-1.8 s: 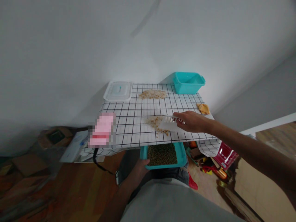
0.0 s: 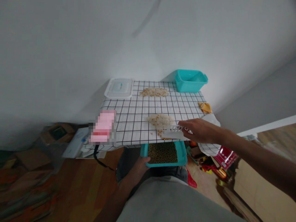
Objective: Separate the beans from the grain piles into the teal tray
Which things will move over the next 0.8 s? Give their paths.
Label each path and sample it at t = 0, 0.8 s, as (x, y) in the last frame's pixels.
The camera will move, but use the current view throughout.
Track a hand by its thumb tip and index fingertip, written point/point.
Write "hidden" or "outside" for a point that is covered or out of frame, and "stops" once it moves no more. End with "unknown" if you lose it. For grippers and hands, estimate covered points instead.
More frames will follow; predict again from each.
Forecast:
white slotted plastic scraper: (176, 133) (170, 127)
right hand: (185, 132)/(179, 129) (178, 127)/(175, 125)

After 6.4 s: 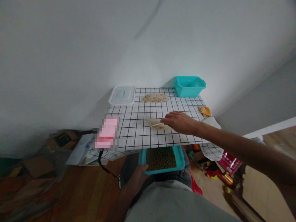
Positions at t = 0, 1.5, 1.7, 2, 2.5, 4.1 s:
white slotted plastic scraper: (159, 125) (166, 127) (170, 123) (161, 123) (157, 126) (161, 134)
right hand: (166, 124)/(161, 123) (173, 126)/(172, 126) (175, 121)/(174, 120) (167, 121)/(167, 121) (165, 126)/(162, 124) (172, 135)/(169, 135)

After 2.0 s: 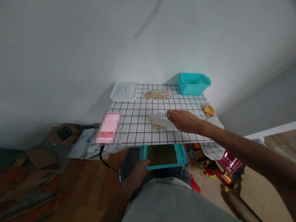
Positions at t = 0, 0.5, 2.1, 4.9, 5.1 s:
white slotted plastic scraper: (164, 121) (159, 123) (163, 131) (178, 130) (179, 130)
right hand: (170, 119)/(169, 118) (167, 123)/(164, 121) (174, 134)/(172, 133) (186, 130)/(185, 129) (187, 130)/(185, 129)

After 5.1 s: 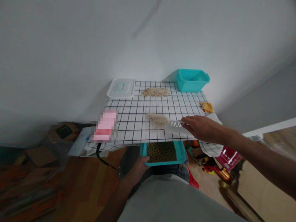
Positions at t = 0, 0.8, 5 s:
white slotted plastic scraper: (176, 127) (174, 130) (161, 109)
right hand: (184, 127)/(182, 126) (181, 131)/(180, 130) (170, 109)/(167, 108)

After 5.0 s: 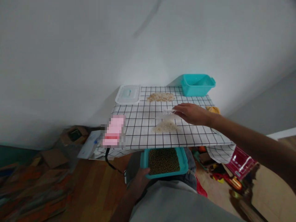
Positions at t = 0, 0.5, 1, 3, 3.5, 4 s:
white slotted plastic scraper: (167, 115) (162, 126) (163, 131) (182, 123) (186, 127) (185, 131)
teal tray with beans: hidden (163, 161) (164, 160) (168, 159) (170, 159) hidden
pile of grain mixed with beans: (166, 126) (161, 129) (161, 130) (163, 128) stops
right hand: (176, 115)/(173, 114) (169, 123)/(170, 124) (170, 131)/(169, 131) (183, 117)/(186, 118) (187, 122)/(187, 123) (189, 127)/(189, 128)

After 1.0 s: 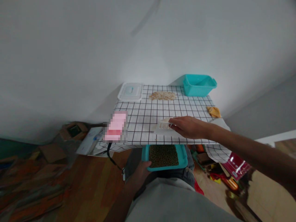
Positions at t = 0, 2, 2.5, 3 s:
white slotted plastic scraper: (165, 127) (183, 121) (187, 125) (186, 129)
teal tray with beans: (164, 157) (168, 155) (170, 156) hidden
left hand: (150, 161)/(154, 158) (155, 158)/(158, 157) (157, 159)/(160, 156) unknown
right hand: (172, 127)/(171, 128) (185, 115)/(187, 116) (188, 120)/(188, 121) (190, 125)/(190, 126)

